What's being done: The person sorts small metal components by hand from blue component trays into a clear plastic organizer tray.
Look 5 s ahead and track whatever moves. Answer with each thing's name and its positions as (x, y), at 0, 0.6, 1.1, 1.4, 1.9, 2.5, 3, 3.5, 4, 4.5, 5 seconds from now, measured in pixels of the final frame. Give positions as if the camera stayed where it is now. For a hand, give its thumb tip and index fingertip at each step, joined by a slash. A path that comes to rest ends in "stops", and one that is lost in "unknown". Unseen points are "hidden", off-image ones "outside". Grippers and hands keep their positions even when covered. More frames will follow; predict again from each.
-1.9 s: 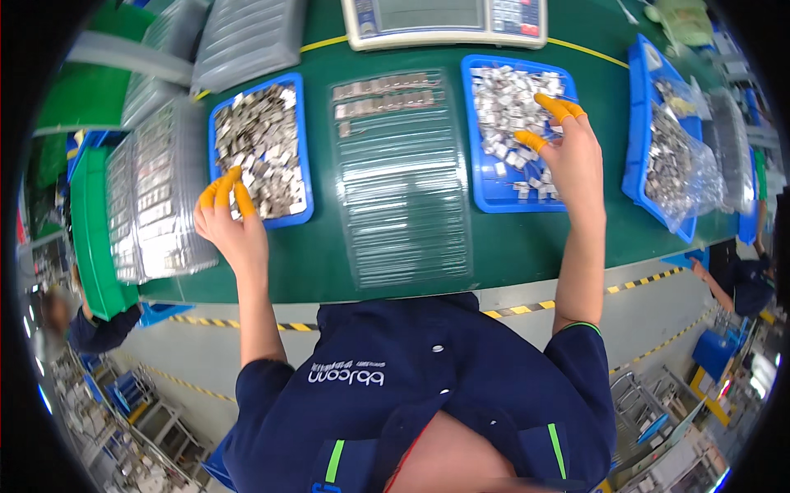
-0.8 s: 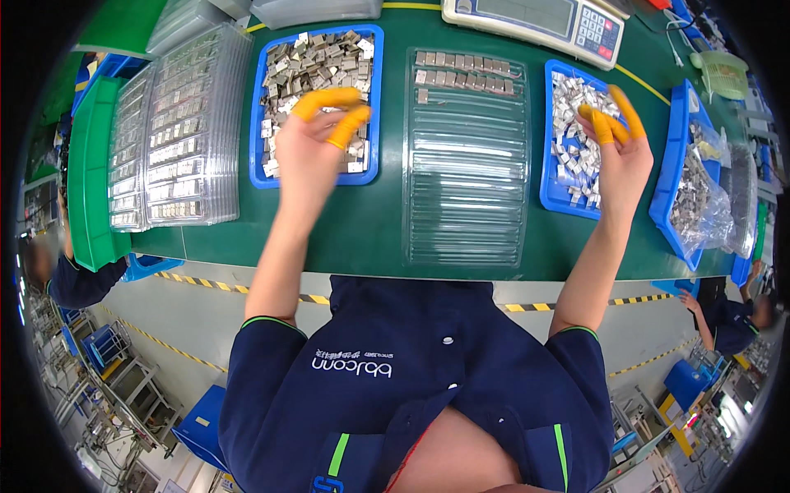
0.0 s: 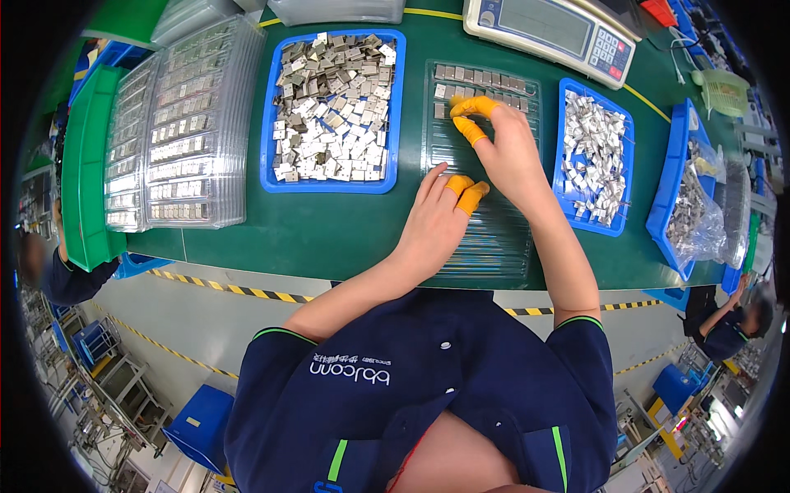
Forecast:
small metal shell: hidden (449, 153) (449, 177) (451, 199) (430, 182) (448, 112) stops
white insert with wire lead: hidden (465, 149) (459, 181) (459, 205) (434, 182) hidden hidden hidden hidden hidden hidden
small metal shell: hidden hidden hidden hidden hidden hidden hidden hidden hidden (371, 116) (433, 148)
white insert with wire lead: hidden hidden hidden hidden hidden hidden hidden hidden (597, 166) (590, 157) (470, 142)
left hand: (457, 213)/(471, 191) (442, 171)/(434, 142) (434, 181)/(428, 162) (438, 203)/(431, 186) (416, 191)/(413, 168) (317, 153)/(309, 137) (376, 83)/(364, 69) (375, 74)/(366, 56) (337, 87)/(334, 74) (361, 131)/(359, 108) (419, 158)/(419, 138)
right hand: (472, 129)/(472, 110) (480, 155)/(482, 131) (468, 185)/(467, 164) (461, 215)/(457, 190) (436, 196)/(437, 180) (467, 118)/(462, 109) (583, 170)/(598, 161) (588, 171)/(598, 169) (595, 172)/(603, 162) (595, 173)/(601, 155) (479, 156)/(477, 130)

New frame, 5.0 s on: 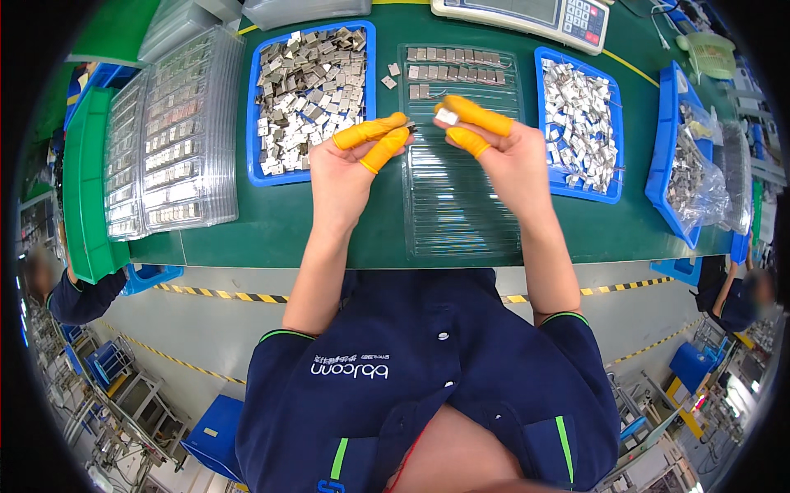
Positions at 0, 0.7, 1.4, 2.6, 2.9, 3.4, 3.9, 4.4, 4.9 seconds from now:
small metal shell: (410, 126) (426, 172) (424, 152) (435, 90) stops
white insert with wire lead: (447, 117) (437, 175) (430, 153) hidden hidden hidden hidden hidden hidden
small metal shell: (389, 83) (389, 83) (389, 83) (389, 83) (396, 74) (416, 91) (444, 116) (466, 140) (468, 188)
white insert with wire lead: hidden hidden hidden hidden hidden (576, 116) (578, 107) (468, 138) (471, 192)
left hand: (397, 137)/(396, 119) (405, 166)/(409, 149) (410, 157)/(415, 140) (370, 77)/(371, 63) (380, 76)/(381, 63) (385, 78)/(385, 62) (428, 126)/(427, 106) (445, 159)/(444, 136) (440, 188)/(448, 172)
right hand: (457, 129)/(454, 105) (441, 174)/(436, 160) (432, 158)/(429, 144) (566, 124)/(574, 108) (557, 133)/(566, 122) (582, 129)/(589, 120) (576, 126)/(581, 112) (483, 148)/(485, 130) (470, 200)/(461, 173)

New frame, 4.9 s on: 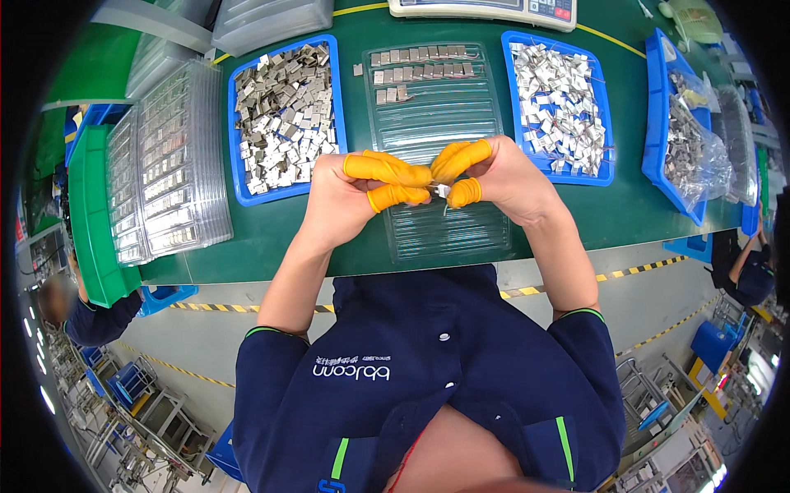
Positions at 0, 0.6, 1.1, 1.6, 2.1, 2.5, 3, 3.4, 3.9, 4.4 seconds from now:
small metal shell: (432, 189) (404, 103) (414, 92) stops
small metal shell: (358, 70) (358, 70) (358, 70) (358, 67) (364, 61) (369, 55) (407, 126) (411, 136) (428, 181) (432, 98)
white insert with wire lead: hidden hidden hidden hidden hidden (584, 108) (446, 118) (423, 139) (439, 183) hidden
left hand: (411, 191)/(418, 174) (381, 119)/(382, 101) (348, 75)/(342, 61) (346, 72)/(344, 58) (357, 74)/(349, 62) (361, 68)/(358, 56) (400, 137)/(393, 110) (401, 149)/(396, 128) (411, 180)/(413, 162) (366, 175)/(357, 152)
right hand: (443, 199)/(432, 174) (419, 115)/(423, 102) (435, 99)/(431, 92) (562, 121)/(569, 112) (566, 126)/(569, 116) (586, 122)/(592, 113) (467, 128)/(465, 104) (444, 146)/(441, 126) (442, 184)/(435, 166) (446, 113)/(450, 99)

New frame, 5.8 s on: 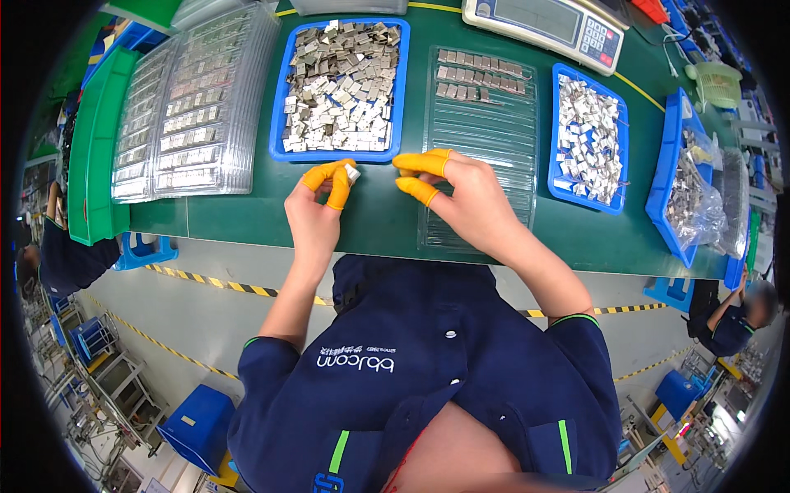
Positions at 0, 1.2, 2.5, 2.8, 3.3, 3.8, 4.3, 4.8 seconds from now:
white insert with wire lead: (351, 174) (454, 134) (501, 123) hidden hidden hidden hidden hidden
small metal shell: hidden hidden (491, 122) (506, 93) (488, 95) stops
left hand: (348, 179)/(345, 168) (344, 127)/(343, 113) (474, 130)/(479, 115) (471, 126)/(472, 87) (473, 151)/(474, 106) (476, 150)/(470, 103) (397, 91)/(397, 66) (371, 85)/(366, 70)
right hand: (414, 189)/(406, 168) (463, 149)/(459, 129) (492, 138)/(491, 124) (512, 111)/(517, 97) (505, 116)/(498, 103) (495, 116)/(494, 102) (553, 119)/(561, 106) (582, 149)/(591, 147)

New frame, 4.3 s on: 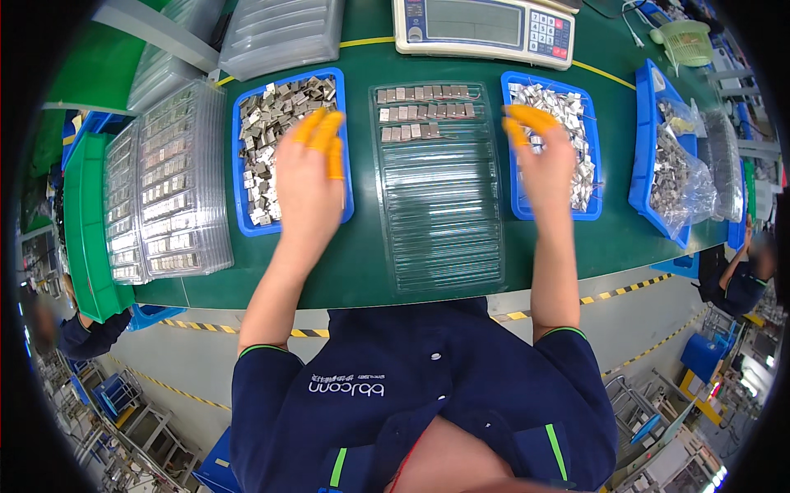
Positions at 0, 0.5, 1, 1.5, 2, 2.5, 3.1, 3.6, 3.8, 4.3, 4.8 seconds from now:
small metal shell: hidden hidden (330, 124) (371, 166) (383, 161) (408, 187) (421, 203) (426, 227) (433, 245) (436, 216) (447, 129)
white insert with wire lead: hidden hidden hidden (533, 135) (428, 174) (420, 187) (430, 202) (436, 227) (443, 246) (439, 216) hidden
left hand: (341, 146)/(336, 120) (320, 139)/(312, 125) (320, 136)/(316, 124) (358, 177)/(369, 155) (375, 175)/(371, 154) (404, 201)/(405, 176) (410, 213)/(409, 193) (414, 231)/(413, 209) (420, 244)/(424, 224) (420, 217)/(426, 200) (297, 186)/(298, 168)
right hand: (511, 133)/(518, 117) (552, 153)/(562, 149) (558, 160)/(562, 150) (536, 146)/(543, 129) (441, 183)/(433, 156) (440, 194)/(435, 173) (447, 205)/(443, 186) (446, 228)/(441, 204) (447, 246)/(435, 221) (441, 222)/(438, 206) (465, 133)/(461, 123)

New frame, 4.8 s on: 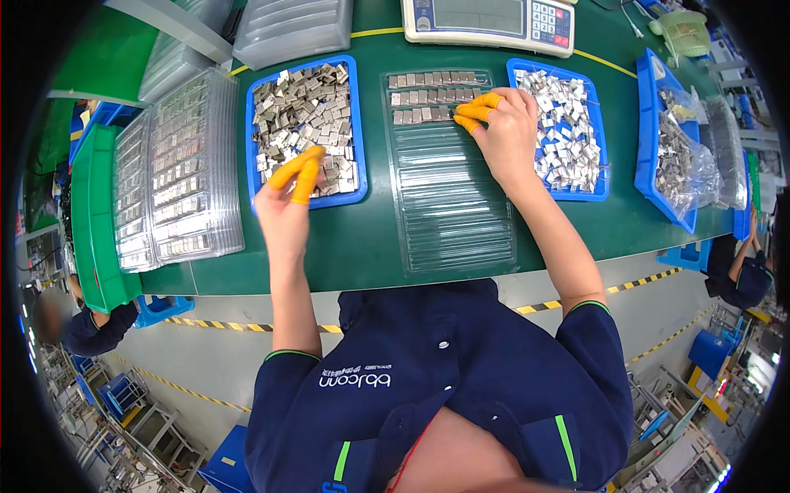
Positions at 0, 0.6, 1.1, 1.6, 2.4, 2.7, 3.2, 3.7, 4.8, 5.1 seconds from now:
small metal shell: hidden hidden hidden hidden (372, 106) (442, 127) (477, 149) (475, 148) (480, 160) (493, 166)
white insert with wire lead: hidden hidden hidden hidden hidden (565, 100) (499, 127) (484, 144) (487, 162) (497, 169)
left hand: (310, 167)/(310, 151) (290, 163)/(285, 149) (281, 147)/(273, 133) (280, 124)/(278, 111) (374, 122)/(369, 102) (440, 142)/(435, 121) (469, 159)/(470, 146) (463, 162)/(465, 146) (468, 164)/(472, 151) (477, 168)/(484, 155)

